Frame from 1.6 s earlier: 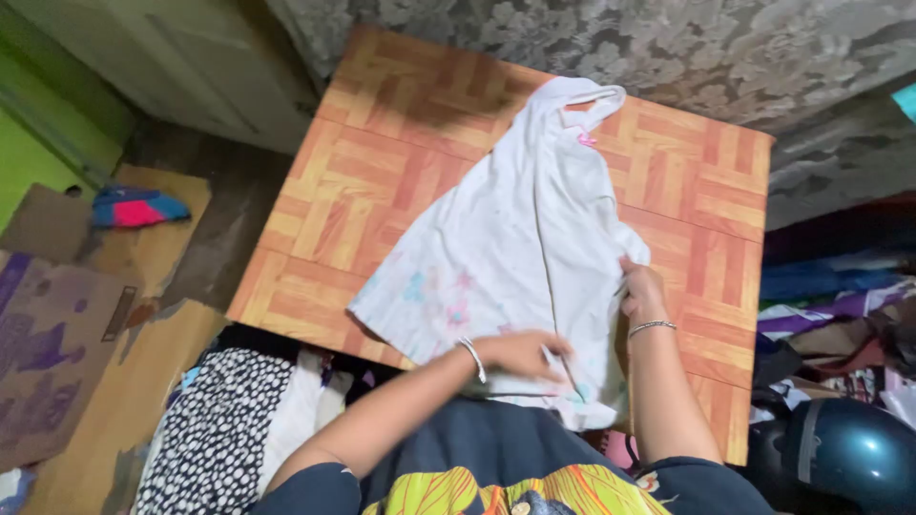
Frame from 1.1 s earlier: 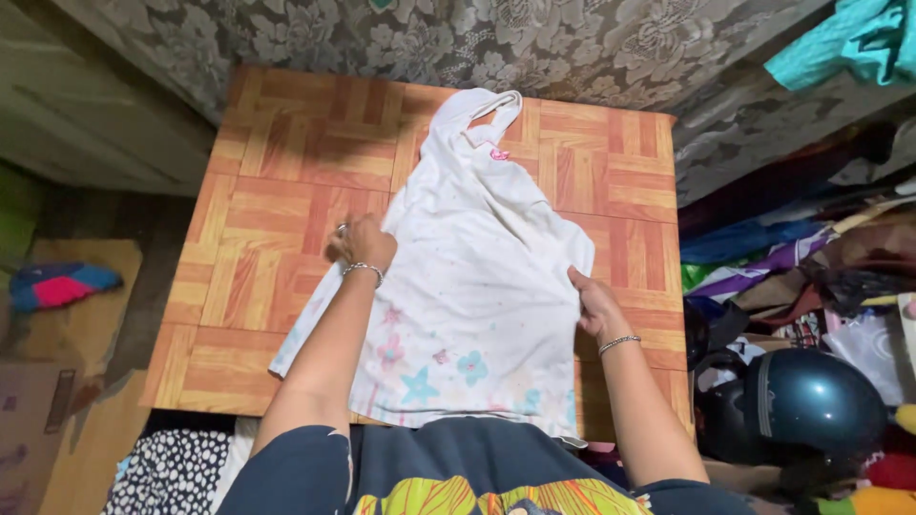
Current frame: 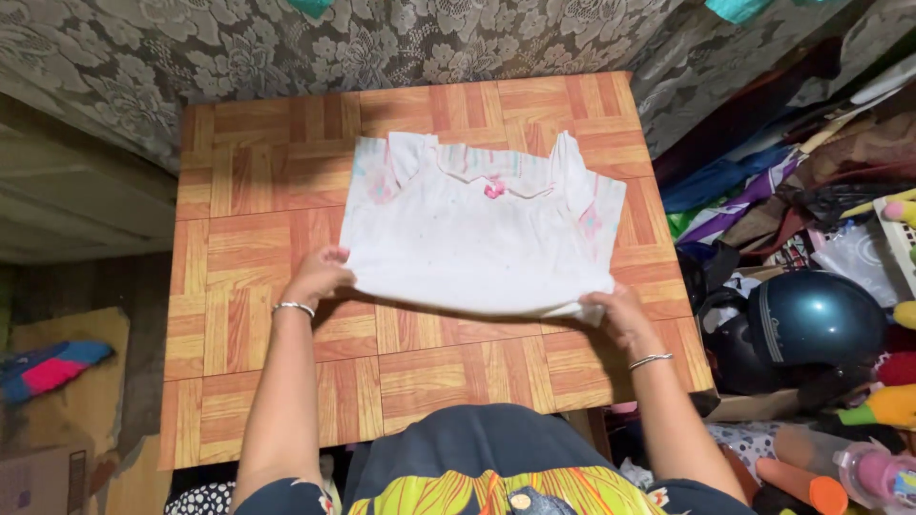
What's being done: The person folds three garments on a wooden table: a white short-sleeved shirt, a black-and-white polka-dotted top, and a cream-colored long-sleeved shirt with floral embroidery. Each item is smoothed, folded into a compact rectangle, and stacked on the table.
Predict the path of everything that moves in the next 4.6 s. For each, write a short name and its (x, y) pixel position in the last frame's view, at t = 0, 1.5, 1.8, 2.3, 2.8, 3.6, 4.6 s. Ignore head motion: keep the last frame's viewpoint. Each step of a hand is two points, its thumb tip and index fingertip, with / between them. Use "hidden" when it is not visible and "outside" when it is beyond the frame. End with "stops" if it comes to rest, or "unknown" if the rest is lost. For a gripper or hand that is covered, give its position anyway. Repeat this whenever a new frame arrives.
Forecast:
white sleeveless top with pastel print: (479, 236) (532, 155) (466, 231) (453, 240) (459, 238) (453, 213) (455, 234)
left hand: (352, 279)/(345, 252) (402, 44)/(409, 19) (376, 141)/(360, 105) (439, 249)/(423, 218) (412, 358)/(426, 348) (369, 239)/(364, 229) (426, 244)/(416, 216)
right hand: (585, 297)/(591, 281) (603, 283)/(641, 235) (473, 359)/(479, 359) (513, 336)/(524, 290) (548, 337)/(541, 327) (532, 210)/(524, 197) (487, 218)/(493, 203)

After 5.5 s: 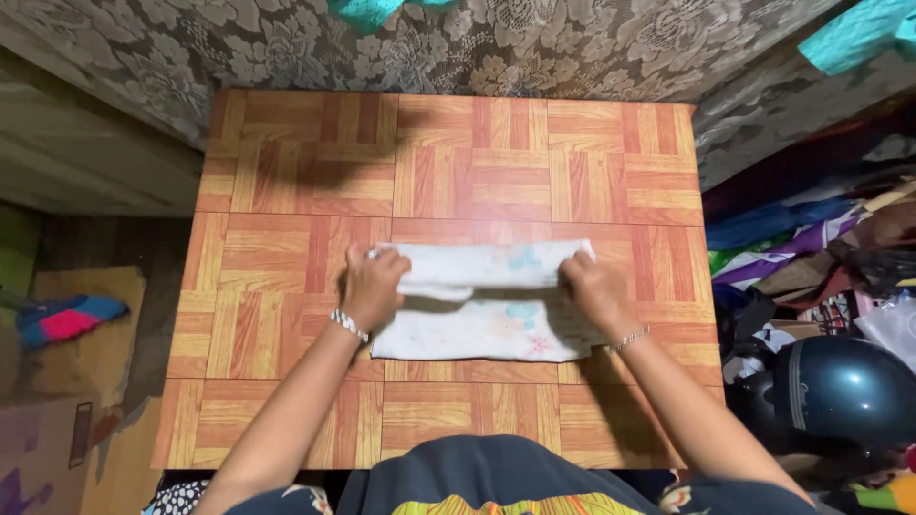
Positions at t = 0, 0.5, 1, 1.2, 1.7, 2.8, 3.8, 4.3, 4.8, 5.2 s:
white sleeveless top with pastel print: (484, 303) (479, 316) (466, 331) (478, 330) (512, 346) (549, 350) (324, 287) (243, 181) (235, 177) (228, 161)
left hand: (397, 288)/(408, 269) (439, 306)/(427, 274) (398, 333)/(356, 309) (407, 338)/(392, 323) (507, 379)/(506, 326) (537, 339)/(542, 302) (356, 319)/(323, 293) (272, 203)/(239, 185) (258, 181)/(221, 164) (223, 172)/(219, 146)
right hand: (564, 285)/(566, 278) (495, 302)/(511, 270) (464, 329)/(483, 291) (428, 372)/(440, 329) (529, 329)/(514, 331) (602, 358)/(607, 330) (386, 362)/(385, 328) (373, 355)/(376, 319) (346, 326)/(356, 300) (215, 156)/(228, 143)

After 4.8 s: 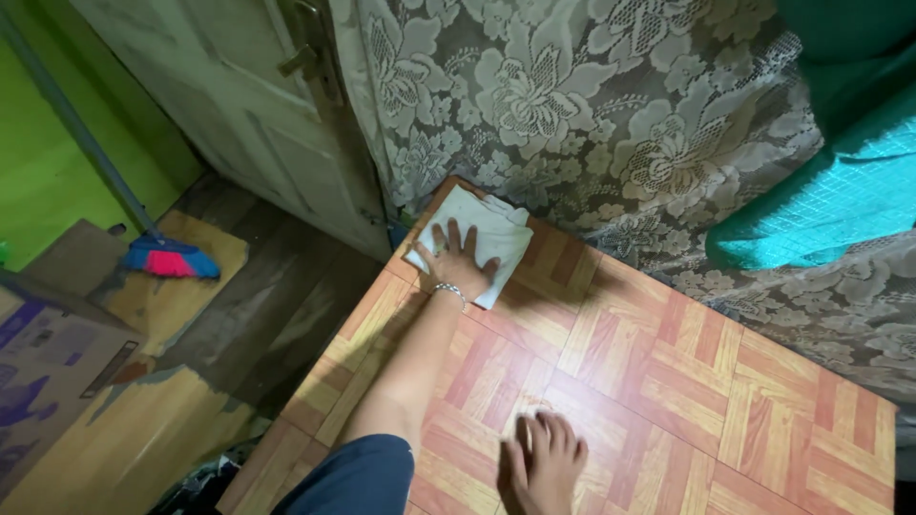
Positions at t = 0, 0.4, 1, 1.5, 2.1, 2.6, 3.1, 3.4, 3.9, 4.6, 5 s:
black-and-white polka-dotted top: outside outside outside outside outside outside outside outside outside outside (898, 509)
left hand: (495, 261)/(469, 228) (464, 233)/(472, 211) (466, 236)/(463, 209) (433, 348)/(425, 307) outside outside outside outside outside (543, 460)/(563, 441) (778, 307)/(823, 299)
right hand: (506, 441)/(524, 418) (480, 225)/(487, 216) (472, 244)/(494, 219) (463, 292)/(480, 262) outside/(249, 507) outside outside outside outside/(538, 459) outside outside

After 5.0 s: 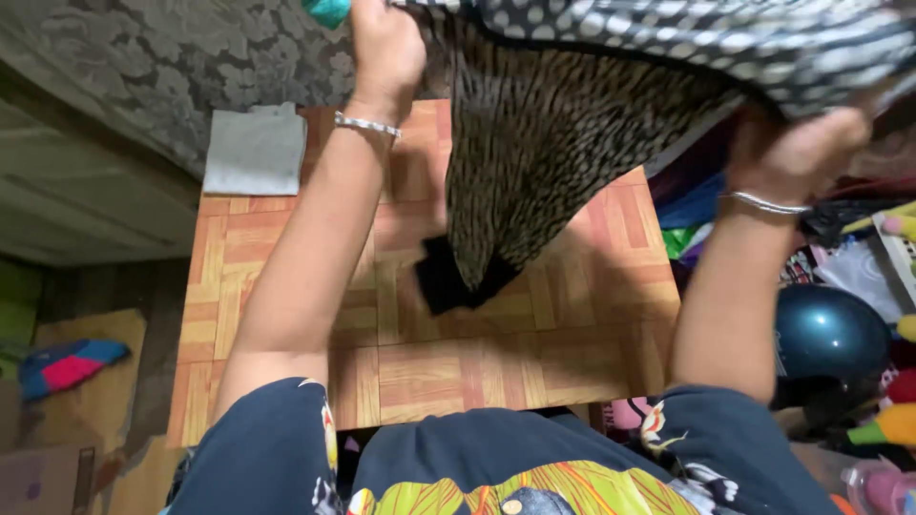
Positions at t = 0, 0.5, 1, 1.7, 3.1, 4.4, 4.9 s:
black-and-white polka-dotted top: (572, 122) (474, 232) (462, 272) (481, 309) (488, 267) (520, 272) (548, 238)
left hand: (407, 32)/outside (323, 169)/(325, 153) (358, 243)/(379, 243) (367, 319)/(367, 290) (431, 266)/(436, 261) (361, 284)/(366, 256) (412, 112)/(419, 122)
right hand: (844, 112)/(840, 52) (483, 318)/(476, 300) (557, 241)/(571, 231) (504, 262)/(501, 229) (552, 269)/(557, 282) (599, 352)/(598, 356) (679, 303)/(673, 296)

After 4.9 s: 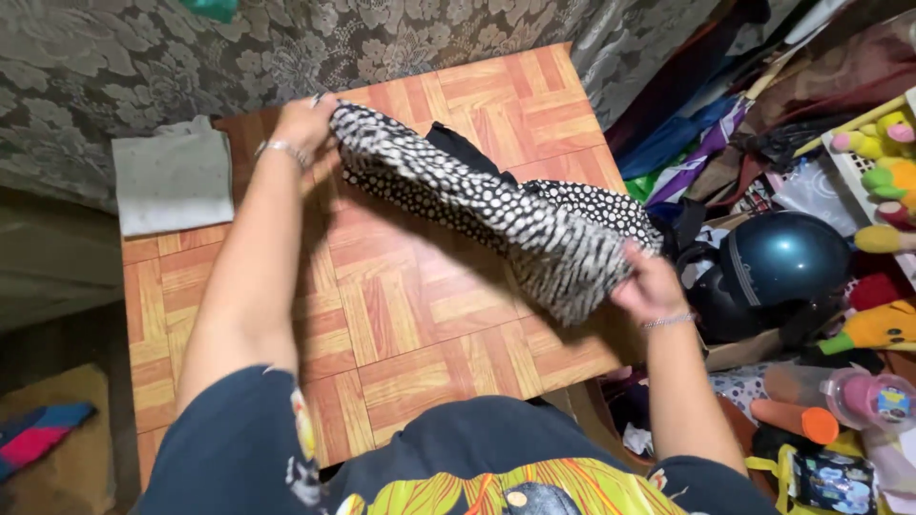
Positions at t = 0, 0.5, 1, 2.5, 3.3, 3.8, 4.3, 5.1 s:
black-and-white polka-dotted top: (501, 212) (532, 136) (472, 224) (413, 273) (419, 67) (446, 210) (453, 282) (454, 285)
left hand: (331, 102)/(341, 111) outside (295, 177)/(297, 153) (365, 274)/(344, 275) (287, 55)/(292, 58) (356, 299)/(352, 278) (369, 341)/(353, 306) (418, 301)/(432, 305)
right hand: (625, 250)/(618, 244) (691, 251)/(680, 236) (498, 326)/(500, 338) (438, 240)/(468, 223) (537, 62)/(542, 30) (540, 275)/(551, 249) (495, 238)/(508, 220) (512, 319)/(500, 310)

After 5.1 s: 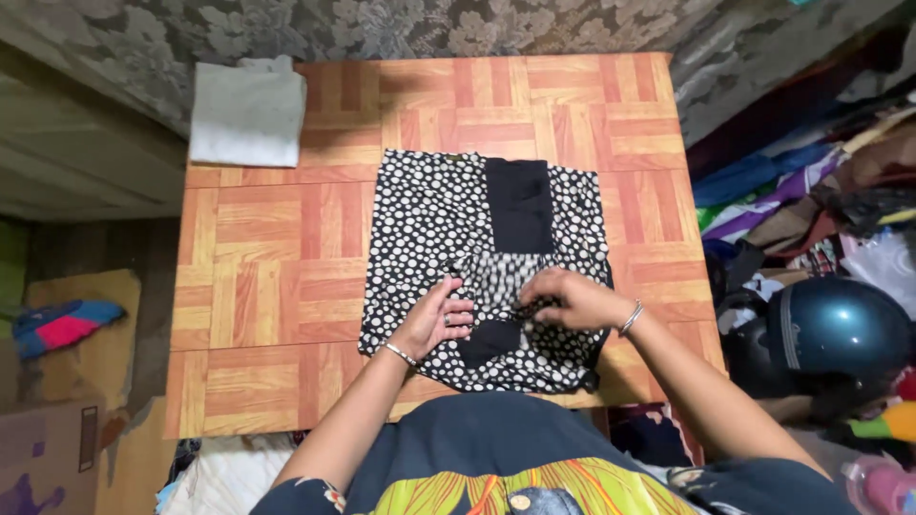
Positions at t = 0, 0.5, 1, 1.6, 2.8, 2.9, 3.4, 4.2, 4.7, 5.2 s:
black-and-white polka-dotted top: (487, 269) (485, 271) (496, 236) (490, 265) (489, 278) (490, 278) (488, 273) (497, 264) (529, 269) (530, 263)
left hand: (447, 276)/(458, 282) (411, 193)/(415, 144) (398, 150)/(399, 137) (381, 282)/(393, 260) (477, 272)/(468, 230) (463, 265)/(452, 224) (402, 220)/(386, 214) (413, 266)/(411, 250) (478, 265)/(460, 229) (474, 263)/(458, 243)
right hand: (539, 316)/(528, 305) (528, 193)/(566, 146) (565, 160)/(570, 140) (563, 295)/(566, 277) (533, 330)/(536, 268) (541, 308)/(548, 294) (556, 233)/(567, 227) (483, 294)/(494, 265) (508, 262)/(509, 268) (517, 249)/(523, 218)

